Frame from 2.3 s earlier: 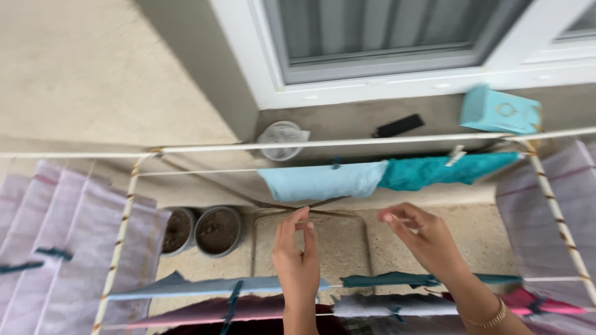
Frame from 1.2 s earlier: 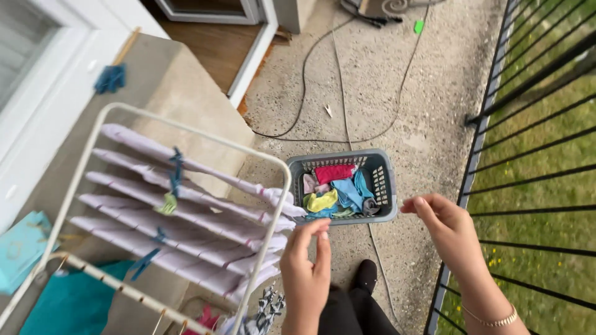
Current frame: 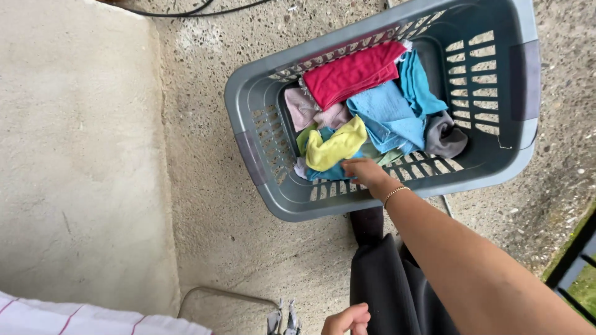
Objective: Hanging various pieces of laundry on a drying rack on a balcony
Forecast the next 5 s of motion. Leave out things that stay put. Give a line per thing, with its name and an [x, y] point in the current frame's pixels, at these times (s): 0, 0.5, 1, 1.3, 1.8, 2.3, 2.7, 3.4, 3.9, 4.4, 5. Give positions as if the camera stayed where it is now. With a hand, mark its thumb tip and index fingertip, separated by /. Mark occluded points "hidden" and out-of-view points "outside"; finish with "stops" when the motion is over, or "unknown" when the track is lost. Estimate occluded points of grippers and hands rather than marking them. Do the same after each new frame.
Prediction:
small bright blue cloth: [332, 170] [366, 333] hidden hidden hidden outside outside outside outside outside outside
white metal drying rack: [86, 295] [86, 295] [86, 295] [86, 295] [86, 295] outside outside outside stops
left hand: [359, 324]/[365, 305] outside unknown
right hand: [344, 164]/[337, 163] outside unknown

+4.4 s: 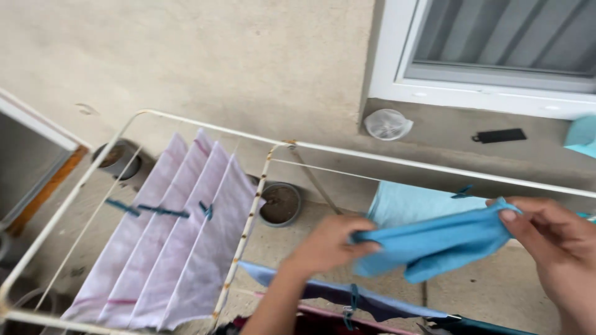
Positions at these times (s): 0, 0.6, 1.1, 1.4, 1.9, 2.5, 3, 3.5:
small bright blue cloth: [436, 242] [373, 194] [365, 168] [349, 201] [351, 184] [332, 178] stops
left hand: [382, 250]/[376, 243] [317, 191]/[307, 190] [340, 187]/[350, 171] [338, 179]/[336, 177] [339, 168]/[340, 163] outside unknown
right hand: [504, 213]/[496, 205] [418, 142]/[417, 140] [368, 192]/[367, 172] [373, 192]/[372, 185] [404, 178]/[400, 169] outside unknown

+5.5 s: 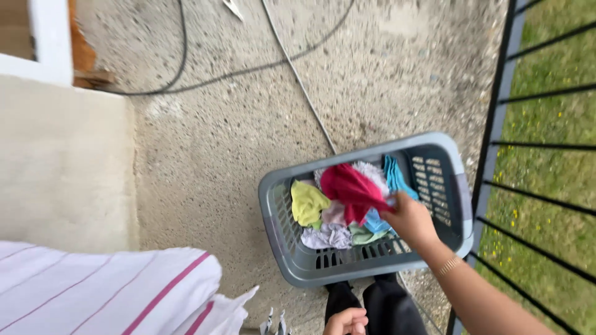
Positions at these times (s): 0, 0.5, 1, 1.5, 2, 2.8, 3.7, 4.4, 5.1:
large crimson cloth: [354, 190] hidden hidden hidden hidden outside outside outside outside

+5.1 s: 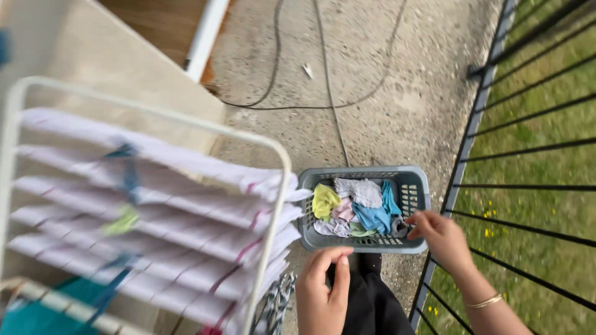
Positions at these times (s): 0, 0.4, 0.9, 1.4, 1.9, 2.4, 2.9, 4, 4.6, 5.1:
sky blue cloth: [372, 218] [372, 218] [365, 203] [359, 232] outside outside outside [2, 332] [69, 288] [89, 288]
left hand: [341, 257]/[350, 251] [349, 236]/[355, 233] [350, 249]/[356, 245] [382, 261]/[367, 248] outside unknown
right hand: [415, 213]/[405, 222] [375, 224]/[375, 227] [367, 215]/[367, 216] [375, 266]/[372, 243] outside outside outside outside outside outside

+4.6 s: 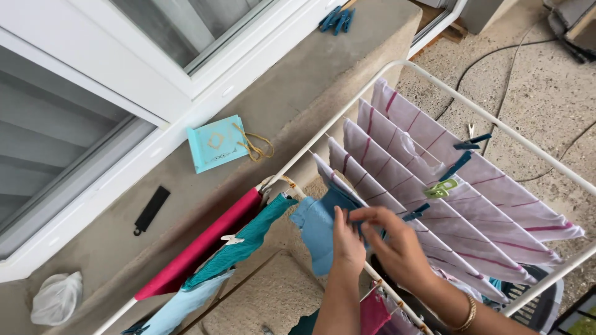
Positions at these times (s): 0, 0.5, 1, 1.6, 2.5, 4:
fluffy gray-white mop pad: [472, 257] [472, 257] [472, 257] [472, 257] [506, 259] outside
left hand: [339, 209]/[352, 207] [389, 278]/[391, 261] outside [570, 297]/[568, 296] [474, 319]/[465, 312] outside
right hand: [365, 226]/[352, 218] [434, 262]/[420, 251] outside [563, 308]/[554, 314] [509, 277]/[508, 279] unknown

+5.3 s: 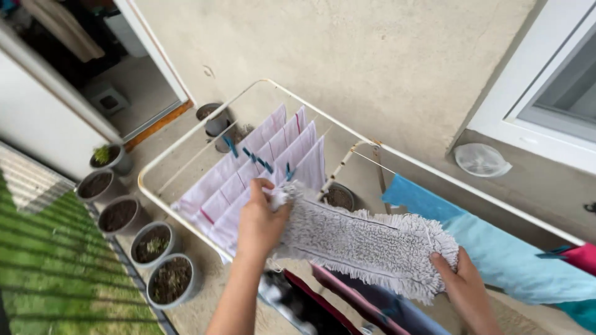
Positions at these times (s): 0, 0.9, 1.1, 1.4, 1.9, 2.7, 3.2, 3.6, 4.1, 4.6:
fluffy gray-white mop pad: [363, 242] [324, 201] [312, 196] [322, 216] [322, 216] hidden hidden hidden hidden hidden
left hand: [284, 208]/[272, 192] [313, 222]/[310, 202] [322, 220]/[313, 188] [401, 232]/[409, 224] outside unknown
right hand: [435, 254]/[435, 255] [374, 238]/[379, 238] [393, 245]/[390, 244] [516, 309]/[504, 299] outside unknown

